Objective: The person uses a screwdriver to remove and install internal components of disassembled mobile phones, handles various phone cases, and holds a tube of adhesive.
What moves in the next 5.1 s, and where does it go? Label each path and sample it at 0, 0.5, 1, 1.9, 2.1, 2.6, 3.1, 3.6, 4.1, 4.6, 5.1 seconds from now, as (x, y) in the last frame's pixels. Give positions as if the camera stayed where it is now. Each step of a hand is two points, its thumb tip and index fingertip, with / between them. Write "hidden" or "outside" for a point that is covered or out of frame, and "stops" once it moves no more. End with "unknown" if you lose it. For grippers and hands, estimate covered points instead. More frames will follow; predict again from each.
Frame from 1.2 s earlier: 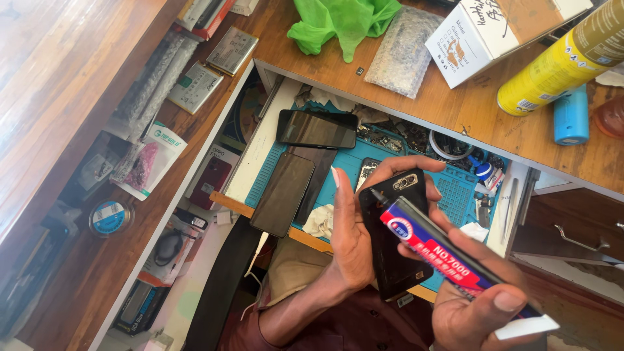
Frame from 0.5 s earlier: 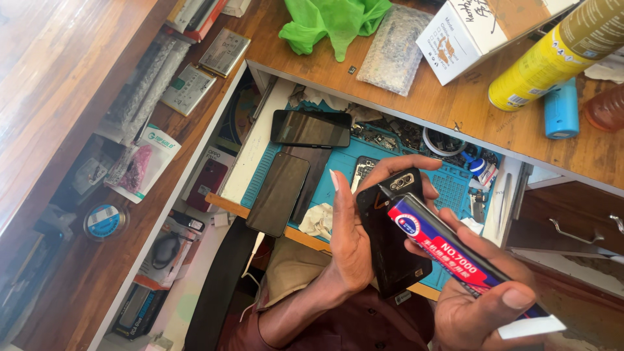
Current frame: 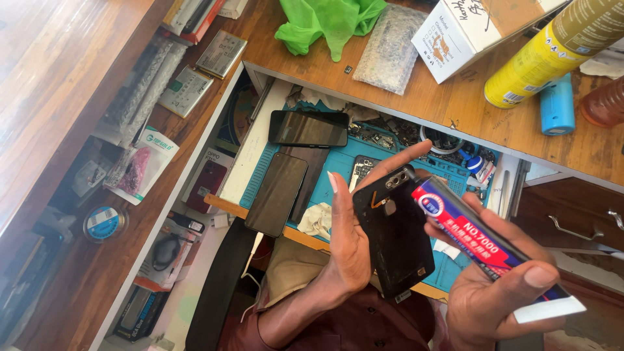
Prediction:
black phone back cover: (395, 234) (395, 231) (419, 211) (395, 201) (394, 203) (391, 204) (396, 202) stops
red and blue adhesive tube: (485, 243) (507, 241) (536, 199) (438, 254) (428, 252) (419, 262) (436, 257) (444, 254) (463, 243) (474, 239) (492, 229)
left hand: (322, 174)/(419, 152) (323, 175)/(403, 144) (357, 197)/(420, 163) (375, 160)/(423, 160) (374, 166)/(422, 164) (373, 162)/(422, 163) (371, 153)/(426, 160) (365, 146)/(429, 150) (362, 151)/(423, 157) (362, 150)/(419, 140) (369, 159)/(424, 138)
right hand: (538, 271)/(484, 222) (574, 274)/(508, 222) (595, 221)/(536, 189) (491, 270)/(443, 236) (468, 267)/(443, 231) (460, 276)/(422, 238) (477, 268)/(437, 236) (487, 260)/(447, 234) (509, 251)/(467, 232) (520, 247)/(475, 234) (542, 238)/(497, 226)

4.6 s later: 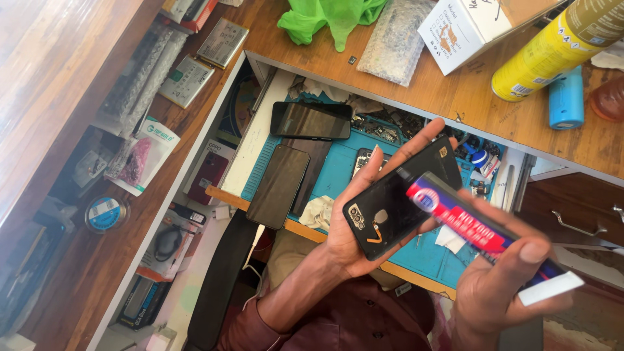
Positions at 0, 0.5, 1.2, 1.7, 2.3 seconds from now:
black phone back cover: (403, 198) (404, 201) (404, 205) (401, 207) (394, 212)
red and blue adhesive tube: (484, 235) (501, 225) (520, 221) (525, 215) (549, 208)
left hand: (370, 141)/(430, 131) (378, 150)/(435, 130) (387, 162)/(438, 131) (388, 170)/(436, 132) (366, 203)/(427, 141)
right hand: (533, 244)/(484, 230) (555, 236)/(506, 222) (575, 232)/(522, 217) (578, 231)/(529, 211) (621, 224)/(564, 197)

